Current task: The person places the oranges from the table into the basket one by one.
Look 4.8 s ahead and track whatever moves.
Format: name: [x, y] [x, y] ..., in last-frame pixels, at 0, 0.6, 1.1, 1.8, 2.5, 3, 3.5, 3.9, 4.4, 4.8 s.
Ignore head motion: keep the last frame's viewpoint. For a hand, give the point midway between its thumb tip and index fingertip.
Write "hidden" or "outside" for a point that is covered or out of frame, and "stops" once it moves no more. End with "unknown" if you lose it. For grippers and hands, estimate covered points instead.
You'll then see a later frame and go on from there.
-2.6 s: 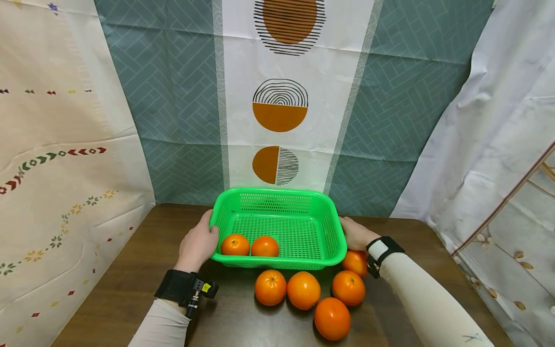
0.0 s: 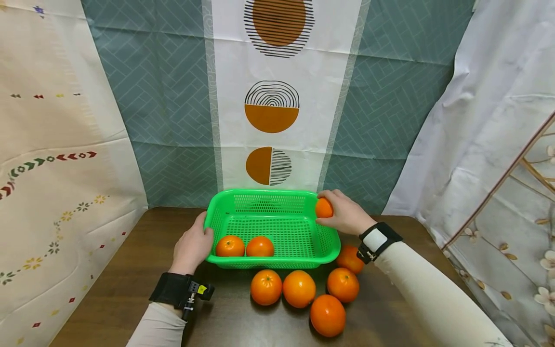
orange: [325, 209] [315, 215] [307, 222] [299, 232] [294, 238] [291, 243] [290, 245] [289, 246] stops
right hand: [315, 209] [305, 217] [295, 225] [288, 236] [282, 242] [281, 245] [279, 247] [277, 247] stops

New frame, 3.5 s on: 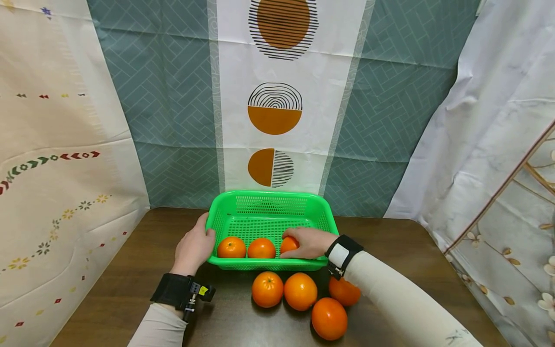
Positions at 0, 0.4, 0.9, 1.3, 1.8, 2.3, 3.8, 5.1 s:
right hand: [280, 248] [279, 249] [276, 250] [276, 249] [281, 242] [291, 230] [342, 240] [335, 255]

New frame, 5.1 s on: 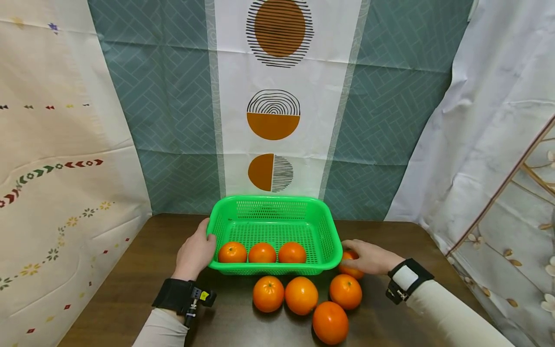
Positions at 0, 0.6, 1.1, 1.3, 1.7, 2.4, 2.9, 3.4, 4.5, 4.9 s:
orange: [352, 264] [351, 263] [350, 262] [350, 262] [350, 261] [350, 260] [352, 256] [356, 243] [332, 224] [320, 233]
right hand: [335, 258] [332, 260] [331, 261] [332, 261] [332, 261] [333, 261] [338, 255] [342, 242] [319, 226] [307, 237]

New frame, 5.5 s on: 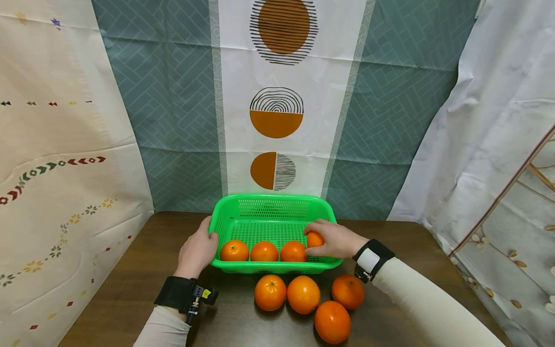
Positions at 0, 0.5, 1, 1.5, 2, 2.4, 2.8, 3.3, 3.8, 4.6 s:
orange: [317, 241] [313, 244] [312, 248] [312, 250] [312, 252] [311, 252] [312, 253] [313, 253] [317, 253] [317, 253]
right hand: [303, 246] [301, 248] [300, 252] [299, 255] [300, 258] [300, 259] [301, 260] [298, 257] [296, 250] [305, 235]

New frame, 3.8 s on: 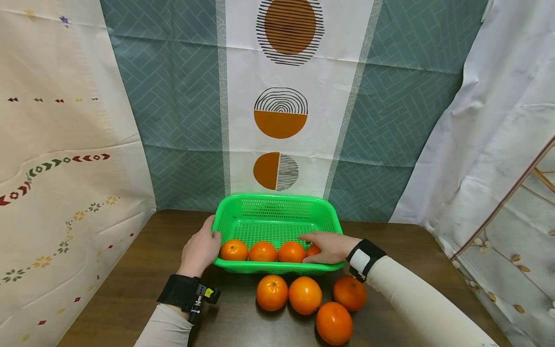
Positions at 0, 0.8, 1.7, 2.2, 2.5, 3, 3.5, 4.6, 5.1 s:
orange: [349, 293] [349, 293] [349, 293] [349, 293] [349, 293] [349, 293] [349, 291] [350, 291] [365, 276]
right hand: [298, 251] [308, 236] [331, 261] [340, 279] [339, 287] [335, 289] [335, 288] [336, 285] [351, 271]

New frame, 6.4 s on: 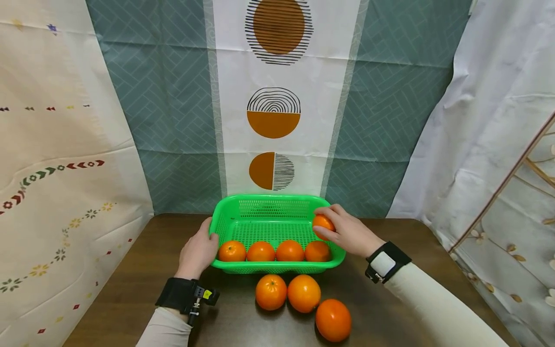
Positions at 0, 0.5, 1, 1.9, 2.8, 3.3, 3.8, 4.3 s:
orange: [324, 226] [317, 223] [311, 226] stops
right hand: [312, 223] [305, 221] [299, 224] [297, 228] stops

